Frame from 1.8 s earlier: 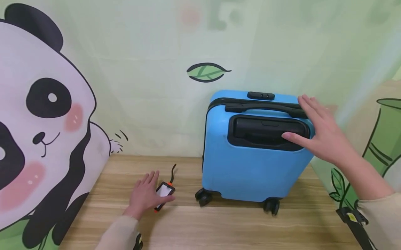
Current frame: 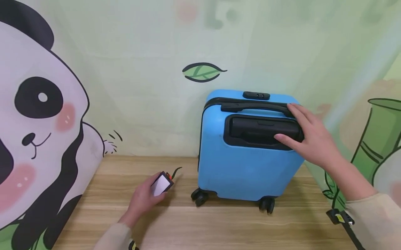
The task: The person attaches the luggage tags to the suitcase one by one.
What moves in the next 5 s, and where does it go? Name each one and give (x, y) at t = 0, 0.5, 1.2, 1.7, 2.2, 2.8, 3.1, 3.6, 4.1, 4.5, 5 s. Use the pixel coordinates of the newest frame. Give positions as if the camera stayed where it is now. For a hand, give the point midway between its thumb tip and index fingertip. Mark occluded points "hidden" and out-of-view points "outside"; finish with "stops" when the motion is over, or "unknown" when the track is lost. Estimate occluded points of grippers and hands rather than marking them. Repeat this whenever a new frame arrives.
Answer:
black and orange luggage tag: (160, 186) (163, 175) (179, 160) (201, 161) (210, 160) (213, 161) (213, 162) (215, 163) (219, 165) (224, 170) (224, 170)
left hand: (164, 178) (169, 167) (183, 151) (202, 152) (211, 151) (214, 151) (214, 151) (215, 152) (219, 154) (212, 146) (217, 146)

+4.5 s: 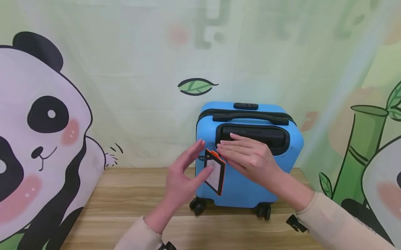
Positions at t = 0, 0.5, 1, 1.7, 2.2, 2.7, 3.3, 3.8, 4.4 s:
black and orange luggage tag: (214, 173) (214, 173) (217, 169) (224, 163) (234, 160) (239, 156) (241, 150) stops
left hand: (205, 152) (209, 152) (210, 155) (218, 152) (231, 146) (238, 141) (241, 134) stops
right hand: (215, 152) (216, 151) (217, 151) (234, 135) (237, 122) (241, 123) (245, 119) stops

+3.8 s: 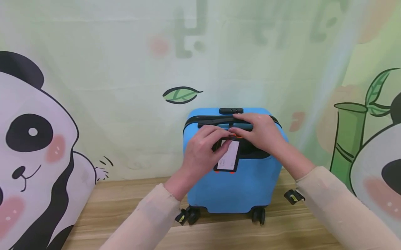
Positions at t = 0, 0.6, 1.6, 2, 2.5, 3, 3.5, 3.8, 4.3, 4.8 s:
left hand: (226, 138) (227, 141) (227, 144) (227, 146) (226, 144) (225, 146) (224, 146) (223, 144) (223, 139) (222, 137)

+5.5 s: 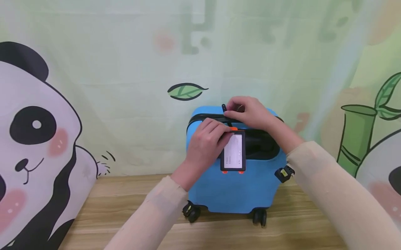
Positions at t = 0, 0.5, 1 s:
black and orange luggage tag: (233, 151) (234, 143) (233, 141)
left hand: (227, 131) (227, 121) (227, 118)
right hand: (222, 114) (229, 113) (234, 115)

